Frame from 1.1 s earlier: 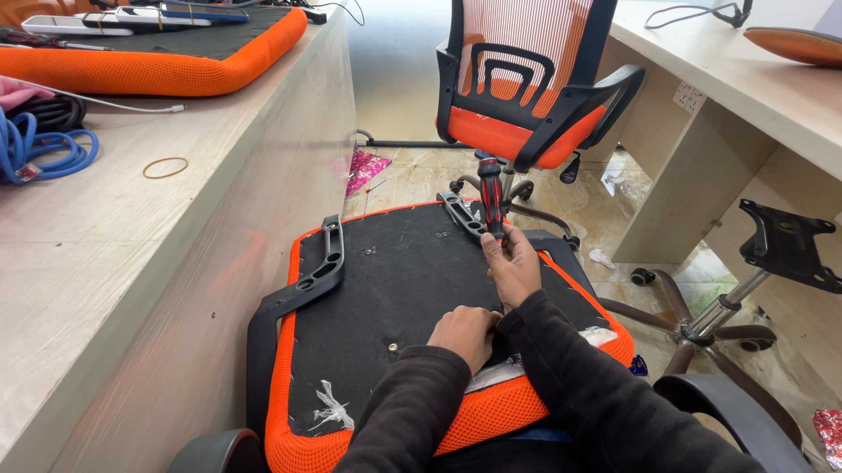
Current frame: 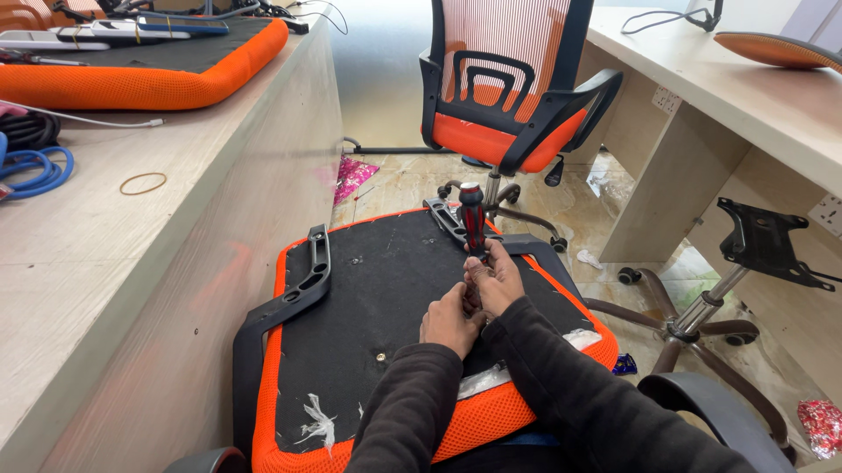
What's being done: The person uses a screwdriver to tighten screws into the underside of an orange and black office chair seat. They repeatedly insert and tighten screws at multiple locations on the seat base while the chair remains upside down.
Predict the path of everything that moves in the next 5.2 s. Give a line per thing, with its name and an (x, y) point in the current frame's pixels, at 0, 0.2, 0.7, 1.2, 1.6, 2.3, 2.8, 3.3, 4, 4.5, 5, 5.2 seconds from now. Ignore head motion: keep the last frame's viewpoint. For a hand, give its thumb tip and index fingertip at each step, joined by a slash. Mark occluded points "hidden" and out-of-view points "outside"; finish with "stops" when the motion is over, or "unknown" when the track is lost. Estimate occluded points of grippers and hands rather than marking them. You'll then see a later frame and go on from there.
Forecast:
left hand: (483, 315)/(471, 296) (482, 316)/(476, 301) (488, 322)/(483, 306) (485, 316)/(482, 305) (486, 317)/(483, 309) (489, 318)/(482, 310) (489, 321)/(480, 309) (486, 316)/(478, 307) (492, 319)/(485, 310) (490, 319)/(486, 306) (490, 317)/(486, 307) (489, 317)/(479, 309)
right hand: (468, 259)/(467, 247) (466, 260)/(464, 248) (464, 265)/(465, 253) (468, 256)/(466, 257) (487, 250)/(469, 259) (475, 260)/(467, 256) (468, 273)/(467, 260) (468, 278)/(476, 256) (475, 281)/(480, 265) (477, 282)/(478, 272) (477, 281)/(473, 271) (473, 285)/(476, 280)

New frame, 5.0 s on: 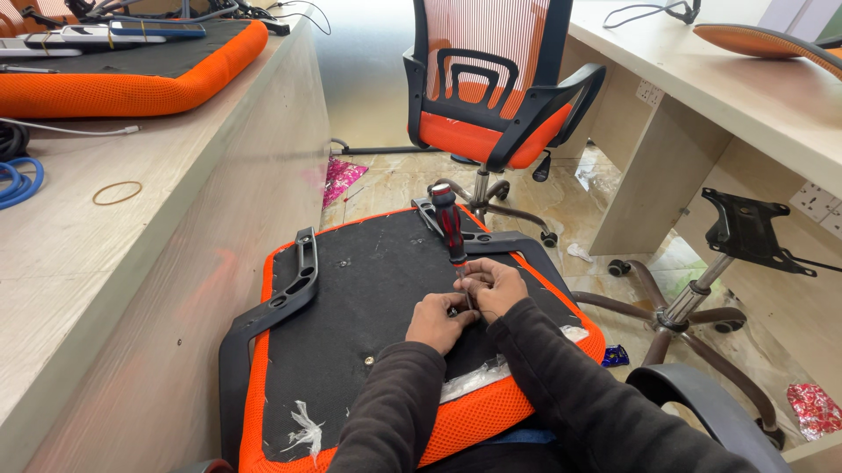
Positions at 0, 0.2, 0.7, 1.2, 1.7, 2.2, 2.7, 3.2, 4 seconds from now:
red and black screwdriver: (455, 247) (462, 243) (466, 245) (471, 247) (468, 247) (467, 246) (467, 244) (466, 243) (473, 240)

